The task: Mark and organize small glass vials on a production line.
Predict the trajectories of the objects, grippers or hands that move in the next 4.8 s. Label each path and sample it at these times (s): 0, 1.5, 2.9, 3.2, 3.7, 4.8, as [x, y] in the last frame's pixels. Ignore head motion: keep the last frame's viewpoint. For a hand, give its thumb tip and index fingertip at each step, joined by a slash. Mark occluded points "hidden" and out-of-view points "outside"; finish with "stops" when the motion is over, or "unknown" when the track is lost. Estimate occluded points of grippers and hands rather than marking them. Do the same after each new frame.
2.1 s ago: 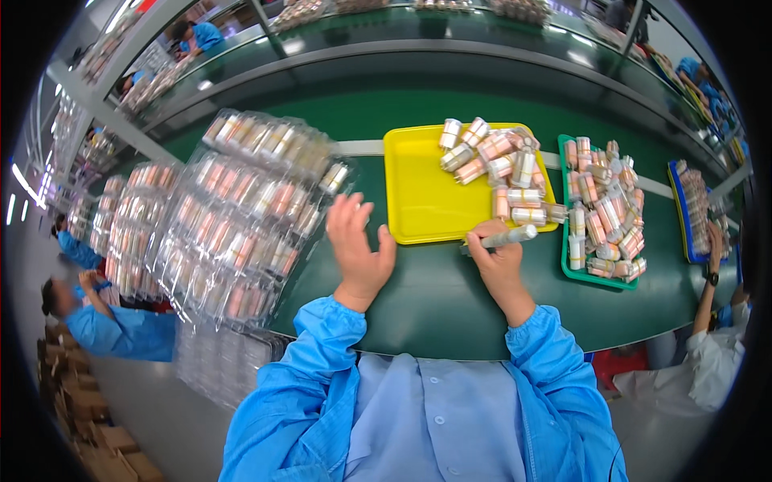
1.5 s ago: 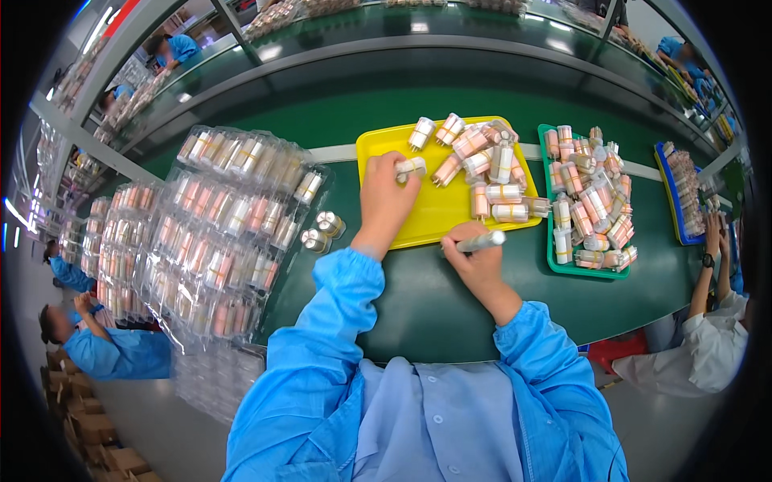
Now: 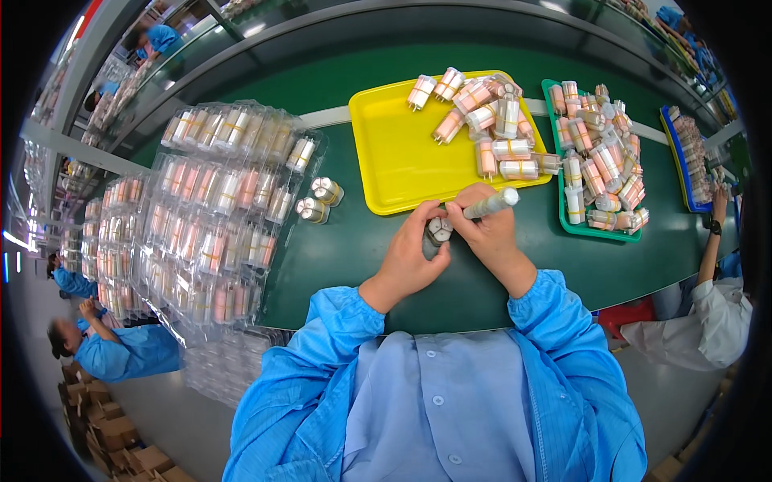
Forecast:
gray marker pen: [487, 206] [501, 186] [480, 195] [482, 195] [486, 202] [476, 197]
banded bundle of vials: [437, 233] [322, 248] [119, 182] hidden hidden hidden
left hand: [449, 246]/[437, 201] [331, 246]/[319, 232] [130, 178]/[121, 194] [153, 165]/[154, 165] [164, 126]/[158, 144] [173, 141]/[179, 144]
right hand: [448, 207]/[458, 208] [467, 186]/[471, 190] [457, 196]/[463, 200] [458, 198]/[464, 201] [452, 207]/[460, 209] [447, 203]/[456, 205]

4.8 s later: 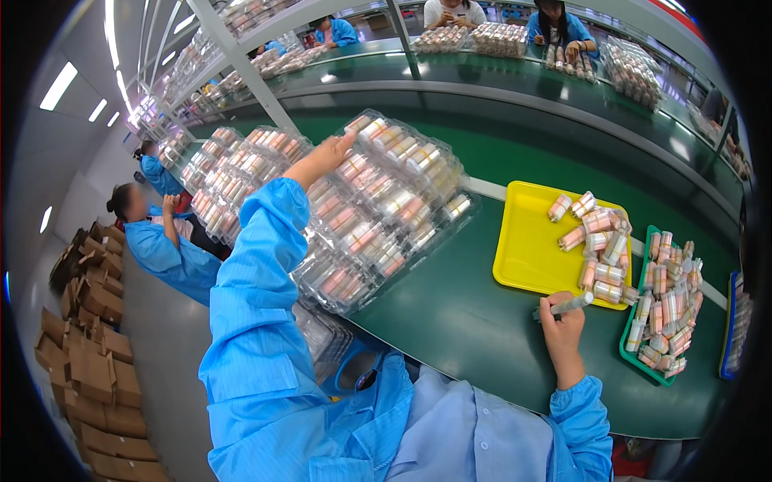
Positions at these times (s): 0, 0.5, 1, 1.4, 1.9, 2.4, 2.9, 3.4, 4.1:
gray marker pen: [566, 306] [542, 310] [544, 311] [586, 307] [559, 312] [574, 308] [565, 310] [578, 309] [585, 303]
banded bundle of vials: [572, 237] [572, 237] [564, 244] [528, 315] [530, 312] [531, 308] [532, 310] [534, 311] [476, 243]
left hand: [353, 136]/[351, 141] [475, 202]/[479, 187] [563, 251]/[558, 236] [528, 326]/[532, 302] [533, 323]/[535, 301] [525, 323]/[535, 287] [532, 320]/[539, 285] [529, 327]/[538, 291] [478, 249]/[472, 230]
right hand: [543, 301]/[549, 306] [522, 309]/[531, 311] [529, 308]/[540, 305] [556, 297]/[560, 299] [543, 300]/[550, 305] [547, 297]/[556, 301] [543, 298]/[551, 302] [548, 299]/[553, 301] [556, 294]/[560, 297]

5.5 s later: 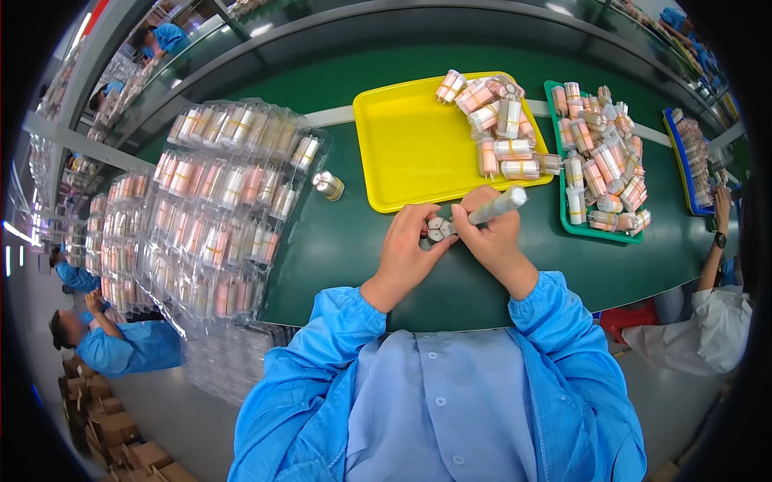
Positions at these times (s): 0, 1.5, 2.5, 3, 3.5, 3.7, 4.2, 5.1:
gray marker pen: [492, 208] [489, 203] [488, 197] [490, 198] [482, 204] [478, 212] [477, 210] [461, 225]
banded bundle of vials: [327, 186] [327, 186] [324, 184] [252, 192] hidden hidden hidden hidden
banded bundle of vials: [439, 229] [436, 232] [322, 203] [256, 211] [204, 176] [189, 165] [195, 156] hidden
left hand: [450, 239]/[437, 212] [441, 245]/[435, 203] [335, 196]/[302, 175] [271, 195]/[246, 181] [203, 152]/[175, 145] [216, 181]/[202, 175] [205, 162]/[188, 157] [227, 134]/[210, 123]
right hand: [453, 208]/[463, 212] [449, 206]/[458, 208] [455, 196]/[463, 202] [456, 200]/[465, 205] [451, 204]/[460, 211] [446, 213]/[457, 217] [448, 211]/[458, 214] [436, 226]/[449, 221]

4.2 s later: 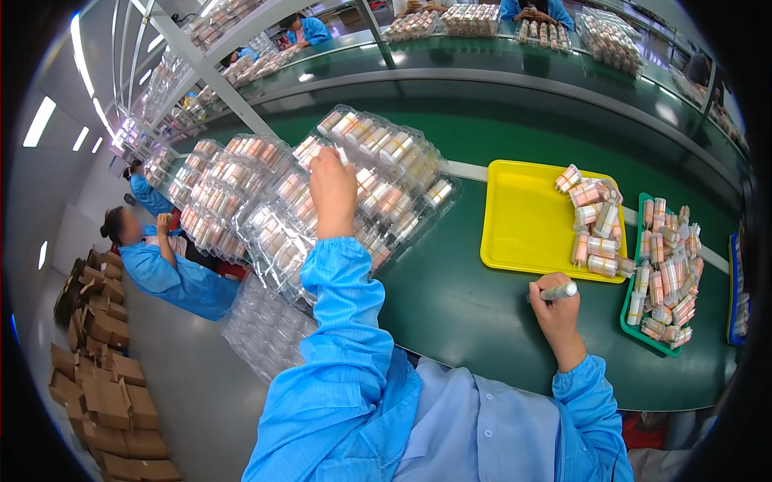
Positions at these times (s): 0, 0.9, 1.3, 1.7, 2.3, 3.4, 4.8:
gray marker pen: [555, 293] [539, 301] [546, 307] [554, 323] [528, 317] [580, 292] [562, 296]
banded bundle of vials: hidden hidden hidden hidden [520, 258] [530, 293] [531, 302]
left hand: [346, 166]/[333, 155] [384, 154]/[372, 138] [541, 284]/[554, 267] [490, 238]/[504, 241] [496, 181]/[501, 180] [531, 304]/[533, 280] [533, 312]/[539, 274]
right hand: [532, 287]/[539, 292] [520, 295]/[531, 295] [530, 290]/[540, 291] [534, 298]/[543, 299] [514, 307]/[524, 307] [549, 280]/[556, 284] [537, 286]/[546, 289]

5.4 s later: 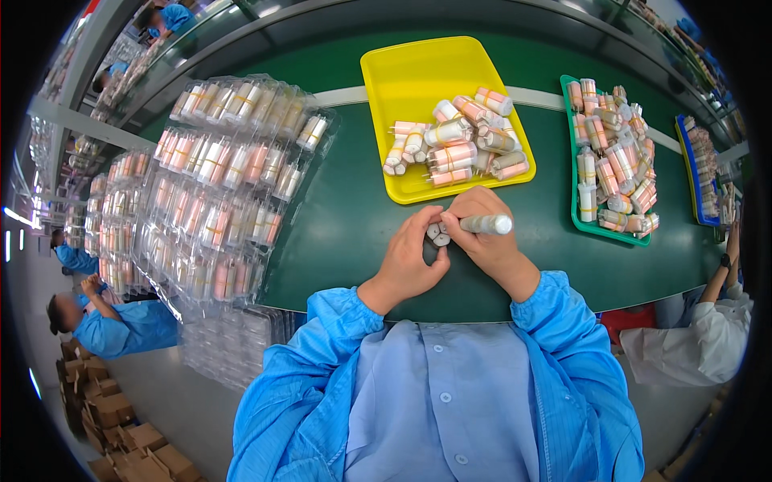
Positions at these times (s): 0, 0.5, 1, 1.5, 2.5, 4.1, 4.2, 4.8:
gray marker pen: [481, 224] [527, 197] [509, 204] [511, 206] [479, 218] [507, 192] [516, 189] [507, 195]
banded bundle of vials: [438, 234] [372, 211] [337, 189] stops
banded bundle of vials: [396, 157] [396, 157] [397, 157] [431, 216] [438, 232] [434, 227] [430, 226] [320, 210]
left hand: [445, 250]/[438, 207] [384, 212]/[362, 189] [407, 182]/[384, 157] [436, 222]/[437, 196] [448, 237]/[434, 201] [444, 240]/[431, 206] [441, 238]/[429, 206] [332, 213]/[312, 192]
right hand: [442, 218]/[452, 217] [476, 190]/[480, 192] [463, 198]/[470, 202] [462, 198]/[470, 200] [443, 213]/[453, 212] [454, 201]/[462, 204] [464, 192]/[471, 195] [462, 196]/[470, 198]

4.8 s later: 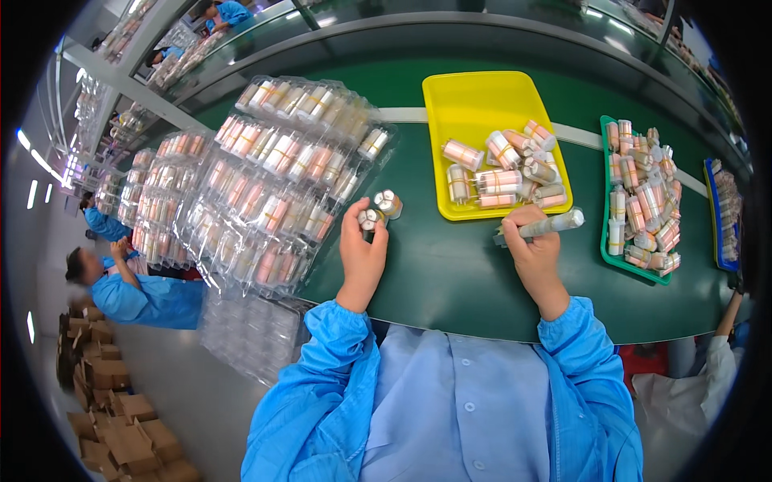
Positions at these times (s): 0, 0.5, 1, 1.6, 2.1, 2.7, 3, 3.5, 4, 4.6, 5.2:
gray marker pen: [543, 227] [535, 227] [545, 227] [527, 243] [513, 250] [522, 242] [535, 234] [522, 239] [545, 229] [539, 227] [537, 230]
banded bundle of vials: [463, 154] [467, 156] [466, 224] [476, 253] [473, 251] [478, 252] [477, 248] [481, 251] [395, 248] hidden hidden
left hand: [380, 224]/[364, 203] [446, 160]/[456, 134] [475, 230]/[469, 195] [488, 262]/[480, 240] [481, 257]/[477, 232] [480, 267]/[482, 224] [480, 258]/[475, 219] [487, 267]/[484, 222] [406, 254]/[392, 227] [407, 203]/[387, 183] [186, 163]/[167, 165]
right hand: [503, 223]/[509, 226] [498, 224]/[508, 228] [505, 221]/[513, 226] [488, 237]/[498, 239] [483, 236]/[493, 239] [487, 235]/[497, 237] [494, 232]/[501, 233] [489, 231]/[498, 232] [504, 223]/[510, 227] stops

